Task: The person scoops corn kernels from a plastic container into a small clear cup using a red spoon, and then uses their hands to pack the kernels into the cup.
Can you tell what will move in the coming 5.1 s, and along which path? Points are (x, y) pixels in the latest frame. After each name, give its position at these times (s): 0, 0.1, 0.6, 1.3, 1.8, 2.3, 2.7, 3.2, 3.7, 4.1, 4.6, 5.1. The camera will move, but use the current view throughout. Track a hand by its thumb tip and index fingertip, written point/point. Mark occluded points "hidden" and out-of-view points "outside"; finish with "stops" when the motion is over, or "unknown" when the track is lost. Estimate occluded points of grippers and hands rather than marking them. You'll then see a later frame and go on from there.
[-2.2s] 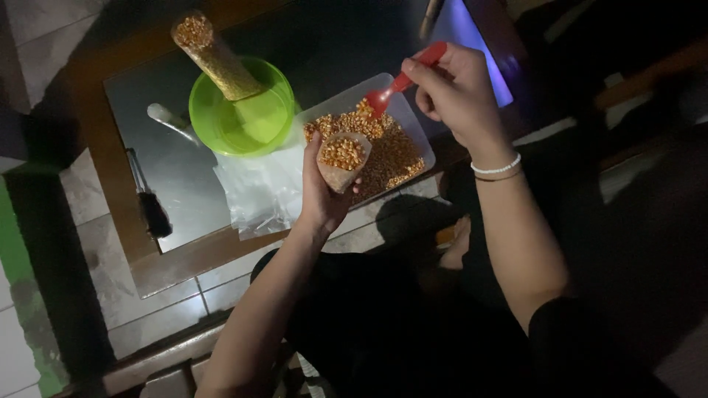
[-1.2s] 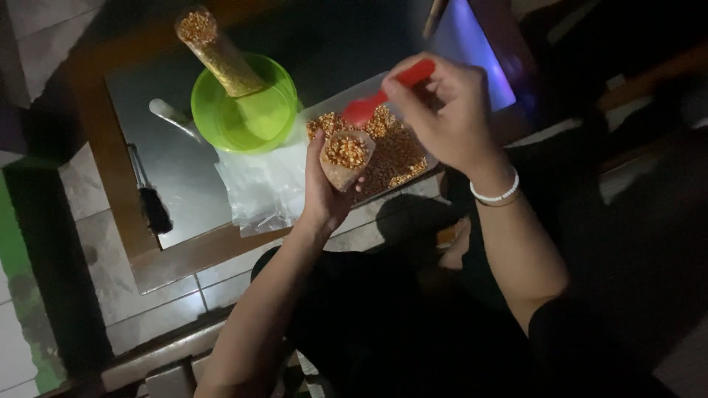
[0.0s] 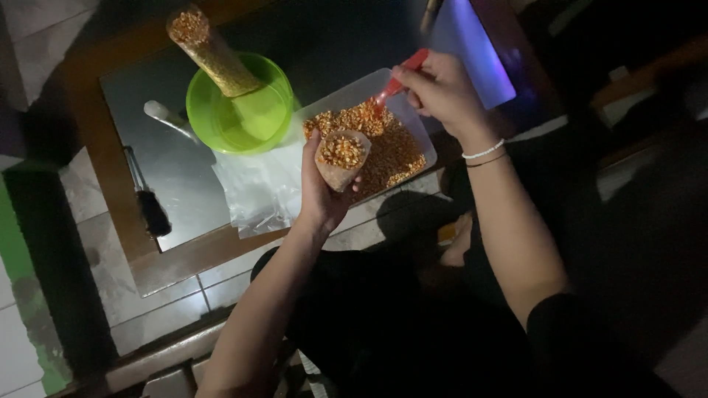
red plastic spoon: (394, 86) (397, 83) (398, 80) (362, 124) (377, 92) (379, 107) (393, 88) (377, 99) (363, 115) (375, 113) (380, 102) (395, 81)
right hand: (397, 75)/(397, 79) (402, 69)/(403, 74) (405, 64)/(402, 66) (361, 118)/(359, 114) (378, 89)/(378, 86) (370, 105)/(378, 109) (397, 75)/(402, 79) (381, 86)/(382, 83) (362, 113)/(361, 108) (369, 107)/(372, 106) (377, 98)/(385, 107) (401, 64)/(399, 69)

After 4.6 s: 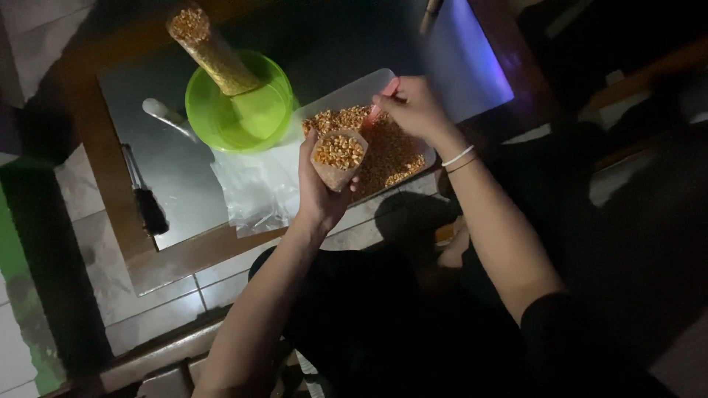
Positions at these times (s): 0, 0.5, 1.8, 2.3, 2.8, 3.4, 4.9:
red plastic spoon: (381, 104) (396, 82) (368, 125) (382, 98) (384, 90) (366, 115) (395, 93)
right hand: (377, 99)/(385, 109) (402, 65)/(400, 71) (374, 95)/(374, 96) (383, 91)/(385, 95) (391, 76)/(390, 75) (367, 109)/(367, 105) (400, 81)/(400, 86)

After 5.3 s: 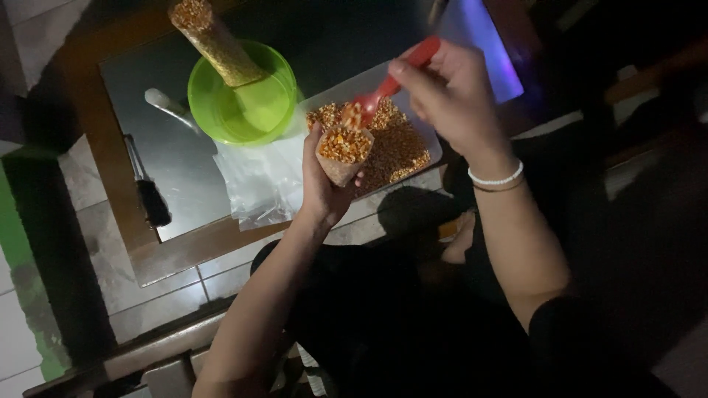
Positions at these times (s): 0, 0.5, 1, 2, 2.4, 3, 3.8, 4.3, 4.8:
red plastic spoon: (388, 86) (370, 108) (362, 114) (387, 93) (385, 104) (405, 74) (369, 112) (378, 113) (392, 88)
right hand: (395, 70)/(395, 70) (371, 101)/(369, 94) (376, 92)/(375, 86) (386, 86)/(384, 88) (377, 104)/(383, 107) (412, 61)/(411, 62) (370, 106)/(371, 102) (375, 107)/(374, 102) (396, 78)/(398, 81)

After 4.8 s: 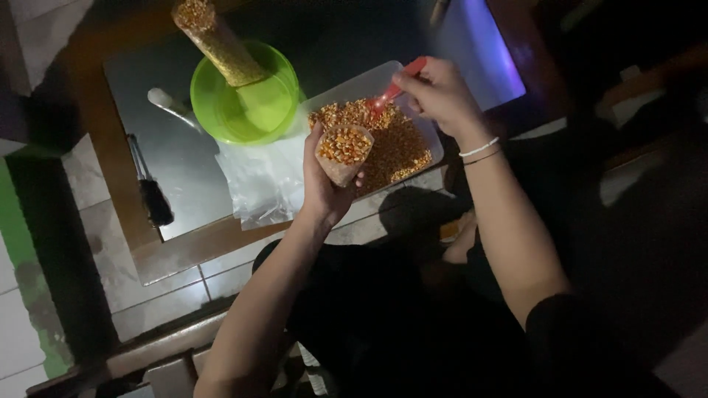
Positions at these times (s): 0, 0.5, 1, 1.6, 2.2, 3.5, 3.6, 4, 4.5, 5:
red plastic spoon: (393, 91) (395, 81) (376, 100) (383, 106) hidden hidden hidden (366, 136) stops
small clear plastic bag of corn kernels: (344, 154) (344, 154) (345, 155) (346, 155) (346, 151) (343, 131) (344, 128) (337, 110) (329, 109) (329, 117)
left hand: (315, 128)/(348, 131) (315, 127)/(349, 131) (317, 126)/(356, 129) (318, 127)/(356, 132) (315, 118)/(354, 128) (314, 104)/(337, 100) (313, 91)/(314, 112) (300, 108)/(321, 99) (305, 124)/(309, 104) (306, 134)/(316, 124)
right hand: (397, 81)/(400, 84) (403, 63)/(400, 64) (379, 97)/(377, 91) (385, 98)/(383, 93) (378, 131)/(379, 135) (360, 100)/(359, 109) (362, 97)/(360, 108) (352, 72)/(349, 78) (348, 77)/(344, 82) (350, 91)/(352, 97)

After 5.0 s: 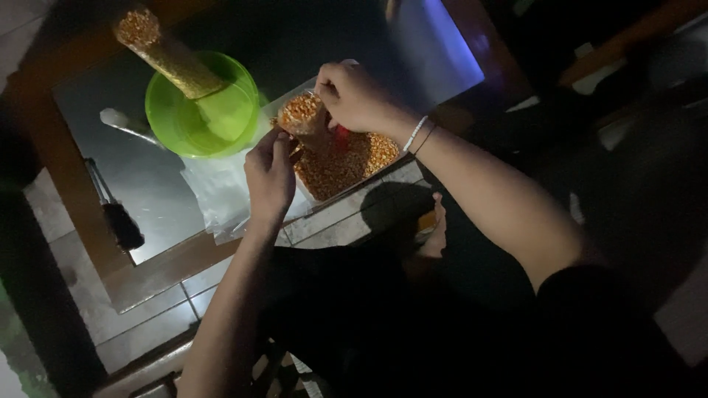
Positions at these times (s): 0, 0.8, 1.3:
left hand: (282, 139)/(293, 129) (294, 148)/(298, 151) (301, 149)/(298, 145)
right hand: (322, 93)/(324, 99) (314, 114)/(320, 120) (324, 109)/(323, 113)

